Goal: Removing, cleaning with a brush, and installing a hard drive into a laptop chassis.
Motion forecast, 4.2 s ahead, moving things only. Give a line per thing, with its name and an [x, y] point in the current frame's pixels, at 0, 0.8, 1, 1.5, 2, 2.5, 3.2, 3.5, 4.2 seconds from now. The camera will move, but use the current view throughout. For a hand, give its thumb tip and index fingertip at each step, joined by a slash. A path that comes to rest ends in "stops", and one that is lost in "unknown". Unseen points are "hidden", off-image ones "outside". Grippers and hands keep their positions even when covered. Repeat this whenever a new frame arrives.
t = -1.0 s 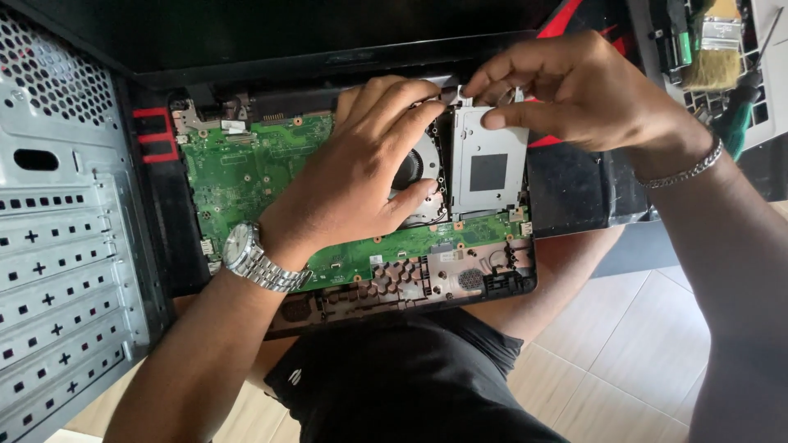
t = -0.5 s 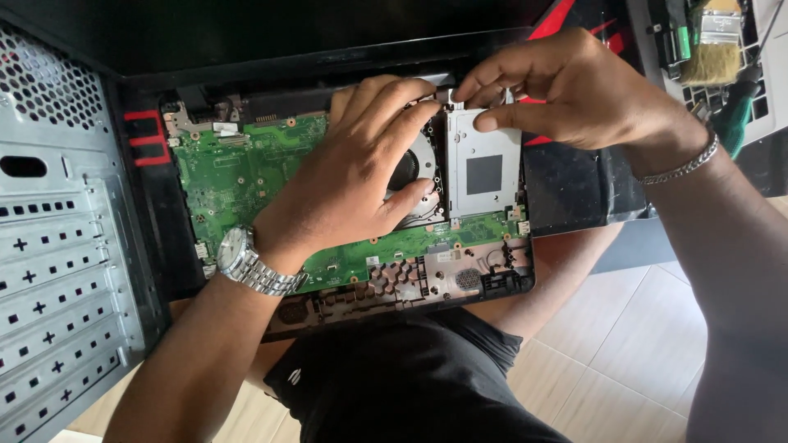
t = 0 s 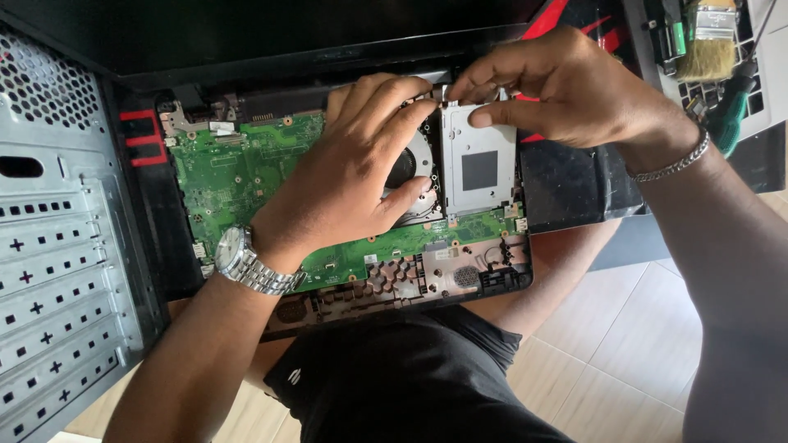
left hand: [428, 181]/[435, 106] [430, 182]/[435, 98] [431, 182]/[438, 94] [431, 177]/[446, 104] [449, 206]/[443, 120] [446, 211]/[426, 155] [445, 200]/[404, 217] [444, 203]/[413, 214] [459, 218]/[418, 208]
right hand: [476, 123]/[455, 89] [466, 139]/[455, 100] [458, 141]/[456, 109] [455, 149]/[470, 136] [508, 159]/[508, 161] [480, 186]/[482, 160] [471, 188]/[465, 177] [482, 196]/[468, 179] [517, 225]/[503, 194]

